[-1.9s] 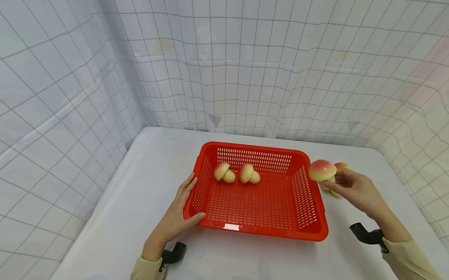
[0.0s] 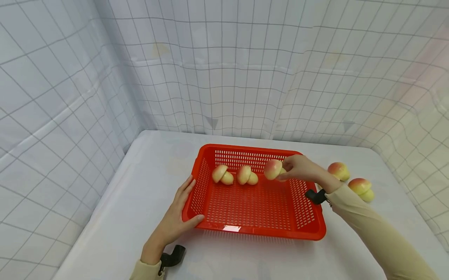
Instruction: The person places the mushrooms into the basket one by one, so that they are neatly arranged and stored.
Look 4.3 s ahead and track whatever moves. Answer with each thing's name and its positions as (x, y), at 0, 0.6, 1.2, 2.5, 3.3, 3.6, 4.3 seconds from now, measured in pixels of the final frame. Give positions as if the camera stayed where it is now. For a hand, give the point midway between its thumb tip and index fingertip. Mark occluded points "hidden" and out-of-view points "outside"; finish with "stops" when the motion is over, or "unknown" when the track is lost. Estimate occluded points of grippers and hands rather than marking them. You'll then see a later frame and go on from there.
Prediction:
toy mushroom with a red and yellow cap: (274, 170) (269, 173) (268, 176) stops
right hand: (275, 177) (269, 178) (267, 179) (266, 180) (271, 175) (280, 161) (324, 162)

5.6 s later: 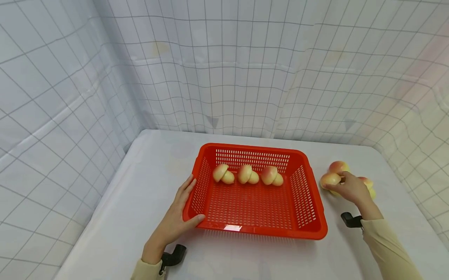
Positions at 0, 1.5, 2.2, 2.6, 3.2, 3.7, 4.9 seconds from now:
toy mushroom with a pink and yellow cap: (331, 182) (332, 180) (333, 173) (330, 169) (322, 168) (311, 166) (280, 169)
right hand: (323, 180) (325, 178) (325, 171) (324, 169) (315, 167) (303, 166) (270, 171)

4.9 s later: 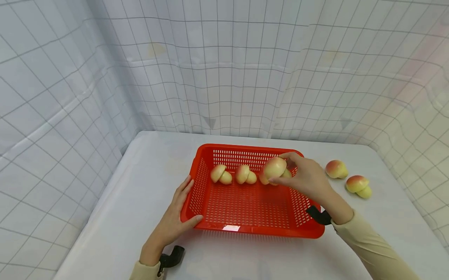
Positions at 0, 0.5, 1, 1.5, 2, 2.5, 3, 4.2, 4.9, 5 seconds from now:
toy mushroom with a pink and yellow cap: (276, 169) (262, 172) (252, 174) (240, 179) (232, 187) (226, 191) (223, 194) (220, 198) stops
right hand: (267, 170) (254, 174) (243, 176) (231, 181) (223, 189) (218, 192) (215, 195) (211, 198) stops

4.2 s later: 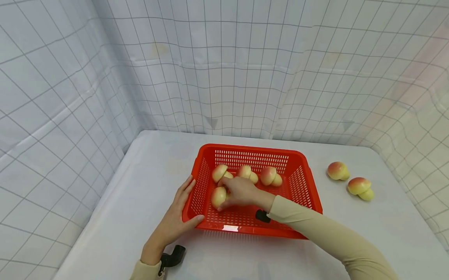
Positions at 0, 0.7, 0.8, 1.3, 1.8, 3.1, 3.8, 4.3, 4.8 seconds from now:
right hand: (212, 198) (211, 199) (211, 198) (220, 191) (255, 173) (351, 173) (350, 180) stops

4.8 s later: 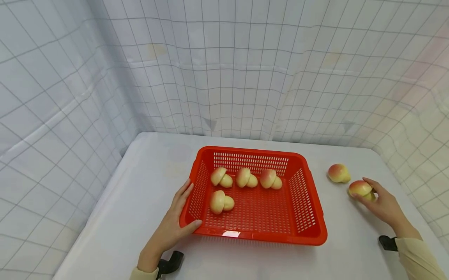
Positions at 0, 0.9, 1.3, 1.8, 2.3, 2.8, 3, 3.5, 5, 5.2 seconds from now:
toy mushroom with a red and yellow cap: (361, 191) (365, 194) (366, 191) (362, 188) (354, 187) (342, 187) (338, 188) (328, 189) (289, 190) (283, 191)
right hand: (352, 186) (355, 190) (357, 188) (353, 186) (345, 184) (333, 185) (329, 186) (318, 187) (278, 190) (272, 190)

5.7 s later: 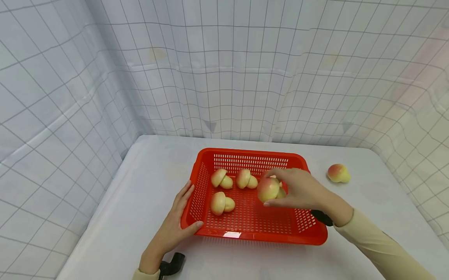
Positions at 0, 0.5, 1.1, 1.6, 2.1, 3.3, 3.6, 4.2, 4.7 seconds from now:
toy mushroom with a red and yellow cap: (270, 191) (257, 191) (248, 199) (245, 204) (243, 209) (243, 210) (244, 211) (246, 220) (246, 220)
right hand: (257, 192) (246, 193) (238, 199) (236, 206) (233, 210) (233, 211) (237, 203) (278, 165) (324, 152)

